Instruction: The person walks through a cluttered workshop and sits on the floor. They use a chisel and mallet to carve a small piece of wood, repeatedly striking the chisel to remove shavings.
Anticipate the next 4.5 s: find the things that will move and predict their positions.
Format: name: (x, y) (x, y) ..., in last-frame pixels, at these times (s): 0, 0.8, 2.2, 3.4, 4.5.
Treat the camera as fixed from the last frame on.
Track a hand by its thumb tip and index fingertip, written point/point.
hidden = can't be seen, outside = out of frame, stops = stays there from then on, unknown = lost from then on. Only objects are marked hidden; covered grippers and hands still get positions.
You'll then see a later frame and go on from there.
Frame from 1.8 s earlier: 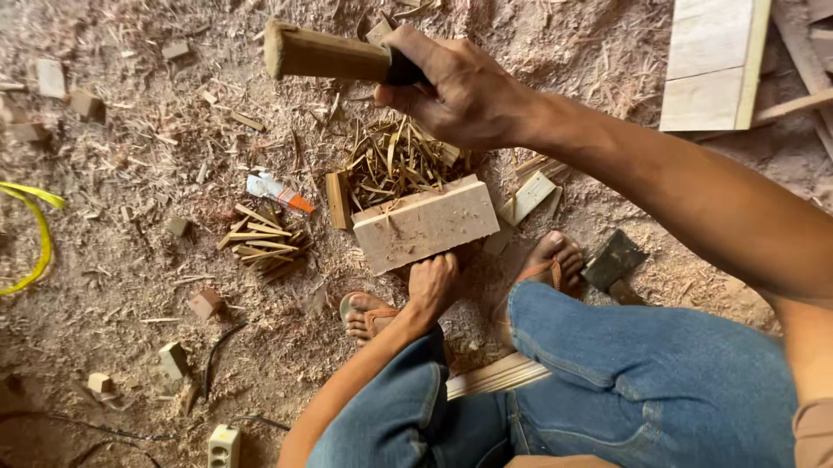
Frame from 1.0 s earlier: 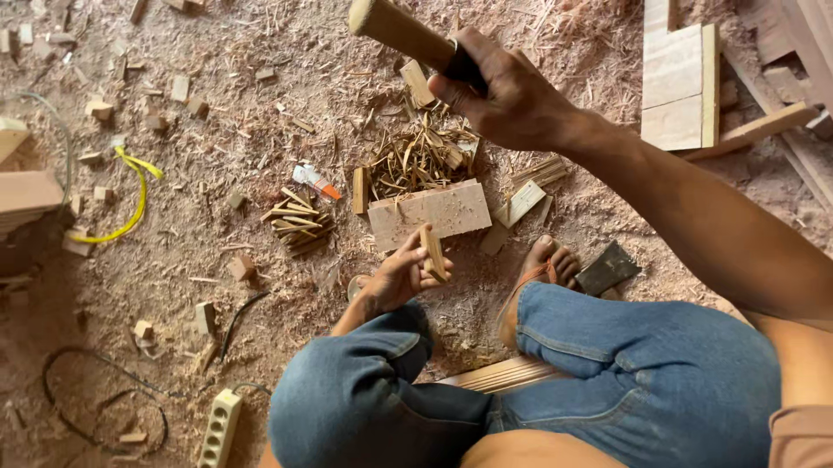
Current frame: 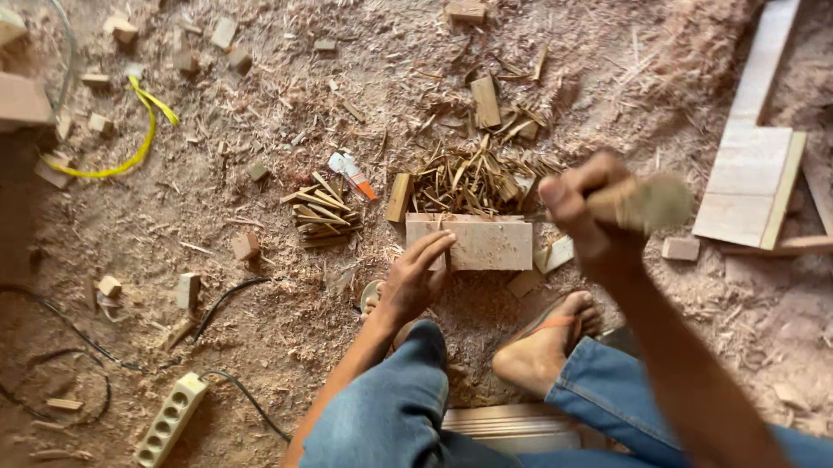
wooden-handled chisel: (601, 208) (499, 229) (521, 290) (475, 242) (526, 246)
left hand: (449, 267)/(452, 237) (439, 253)/(418, 203) (456, 251)/(456, 225) (431, 252)/(429, 213) (437, 250)/(430, 213)
right hand: (554, 188)/(569, 206) (477, 219)/(485, 234) (467, 275)/(478, 277) (443, 217)/(451, 226) (508, 225)/(518, 243)

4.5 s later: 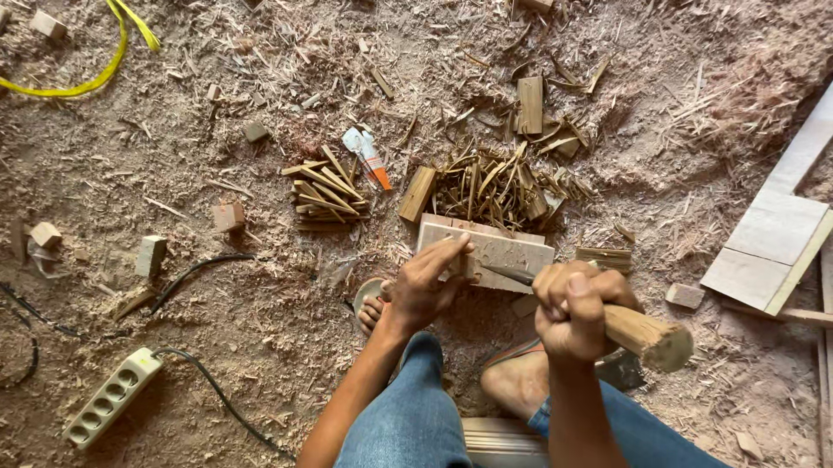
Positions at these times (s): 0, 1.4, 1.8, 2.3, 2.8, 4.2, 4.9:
wooden-handled chisel: (594, 315) (562, 360) (540, 325) (568, 364) (522, 323) (589, 312) (572, 309)
left hand: (461, 273)/(466, 234) (469, 268)/(486, 251) (481, 287)/(499, 269) (489, 282)/(498, 261) (479, 265)/(490, 249) (450, 266)/(456, 239) (461, 272)/(465, 240)
right hand: (578, 286)/(582, 306) (508, 320)/(519, 322) (508, 363)/(520, 362) (509, 330)/(524, 336) (488, 289)/(501, 300) (565, 283)/(573, 308) (548, 284)/(554, 309)

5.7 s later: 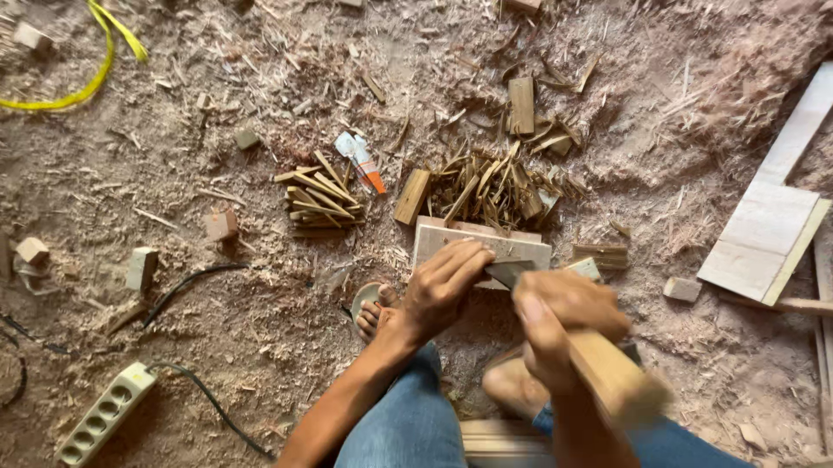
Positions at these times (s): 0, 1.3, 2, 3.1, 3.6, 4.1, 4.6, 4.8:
wooden-handled chisel: (575, 338) (541, 251) (592, 282) (587, 312) (572, 308) (557, 285) (534, 294) (585, 360)
flat bamboo piece: hidden (431, 242) (453, 247) hidden hidden hidden hidden hidden
left hand: (475, 266)/(486, 249) (408, 227)/(413, 207) (461, 258)/(451, 234) (479, 272)/(480, 244) (481, 272)/(486, 247) (477, 264)/(482, 250) (483, 255)/(491, 241) (481, 274)/(494, 261)
right hand: (523, 292)/(524, 312) (518, 231)/(530, 253) (581, 252)/(586, 276) (559, 285)/(565, 306) (544, 277)/(549, 300) (506, 324)/(530, 298) (495, 283)/(517, 264) (504, 276)/(518, 274)

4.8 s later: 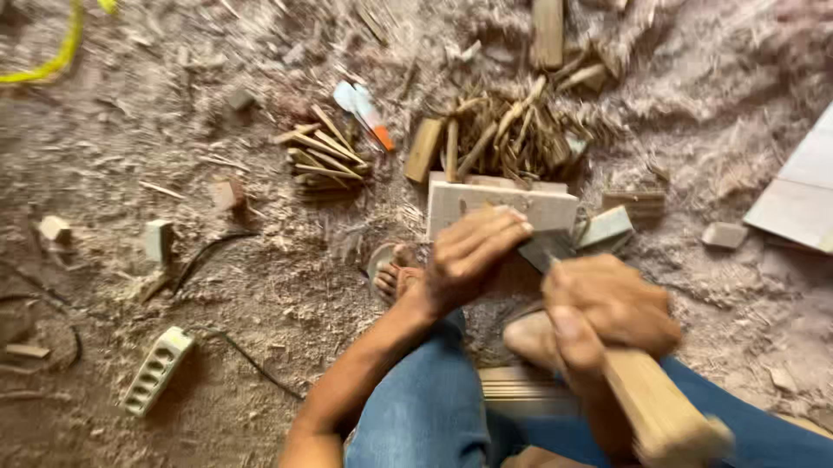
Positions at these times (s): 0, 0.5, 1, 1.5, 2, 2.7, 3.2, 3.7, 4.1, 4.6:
wooden-handled chisel: (614, 354) (579, 239) (563, 224) (617, 248) (601, 291) (557, 322) (574, 307) (591, 338) (551, 298) (553, 312)
flat bamboo piece: hidden hidden (464, 212) (439, 233) (473, 251) (478, 238) (476, 236) (478, 260) (479, 258) (474, 246)
left hand: (499, 259)/(512, 246) (501, 242)/(500, 215) (461, 216)/(467, 189) (416, 213)/(411, 188) (465, 260)/(456, 249) (486, 276)/(481, 274) (480, 267)/(479, 270) (485, 271)/(478, 277) (485, 272)/(477, 276) (482, 274)/(480, 266)
right hand: (524, 264)/(539, 261) (543, 218)/(553, 241) (530, 213)/(530, 221) (594, 219)/(605, 240) (595, 264)/(591, 283) (526, 321)/(537, 323) (524, 291)/(533, 280) (541, 279)/(541, 284) (522, 279)/(524, 281) (511, 292)/(513, 295)

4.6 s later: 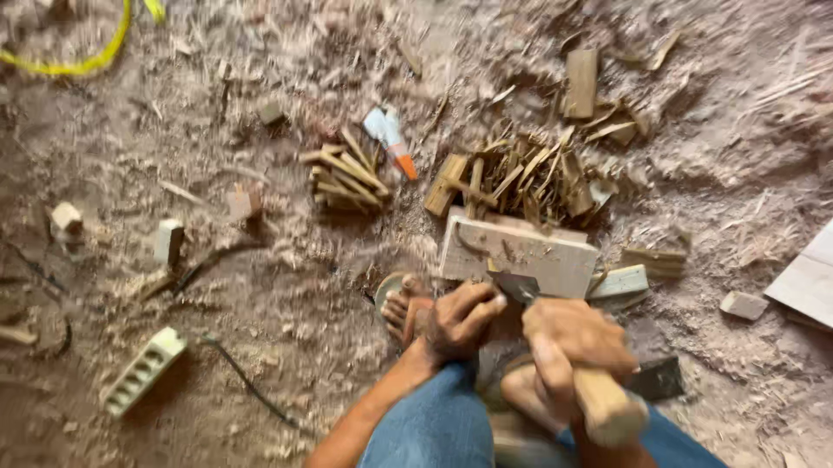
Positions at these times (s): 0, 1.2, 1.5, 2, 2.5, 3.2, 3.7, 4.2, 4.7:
wooden-handled chisel: (575, 361) (580, 308) (559, 384) (554, 379) (541, 339) (543, 307) (548, 307) (562, 277) (595, 252)
flat bamboo piece: (493, 272) (490, 269) (491, 265) (492, 260) (491, 281) (407, 218) hidden hidden hidden
thin bamboo stick: (472, 192) (472, 192) (472, 192) (472, 192) (472, 192) (472, 192) (468, 176) (458, 226) (424, 233)
left hand: (497, 301)/(498, 294) (498, 300)/(488, 292) (494, 293)/(482, 291) (491, 298)/(489, 290) (491, 298)/(489, 293) (400, 216)/(408, 204) (455, 169)/(463, 165) (458, 233)/(450, 224) (392, 233)/(393, 223)
right hand: (532, 332)/(535, 337) (537, 303)/(541, 312) (529, 357)/(539, 371) (516, 351)/(529, 366) (511, 316)/(523, 337) (521, 276)/(525, 294) (523, 275)/(527, 296) (539, 252)/(541, 272) (609, 219)/(597, 238)

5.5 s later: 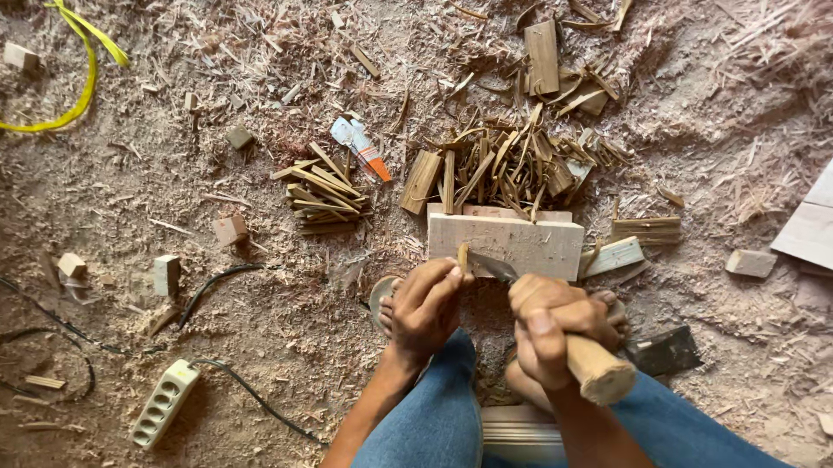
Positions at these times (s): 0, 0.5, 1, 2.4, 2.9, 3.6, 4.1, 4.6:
wooden-handled chisel: (565, 338) (547, 370) (533, 365) (523, 296) (544, 259) (525, 354) (515, 332) (543, 343)
thin bamboo stick: (463, 260) (457, 261) (451, 266) (457, 272) (452, 268) (455, 273) stops
left hand: (460, 280)/(459, 271) (467, 301)/(462, 293) (470, 296)/(461, 287) (471, 314)/(473, 307) (471, 289)/(462, 278) (470, 293)/(462, 286) (472, 301)/(471, 292) (469, 303)/(467, 296)
right hand: (535, 318)/(549, 328) (487, 336)/(494, 350) (478, 311)/(491, 321) (472, 265)/(485, 277) (511, 249)/(522, 263) (514, 328)/(517, 336) (484, 311)/(490, 321) (500, 303)/(504, 310)

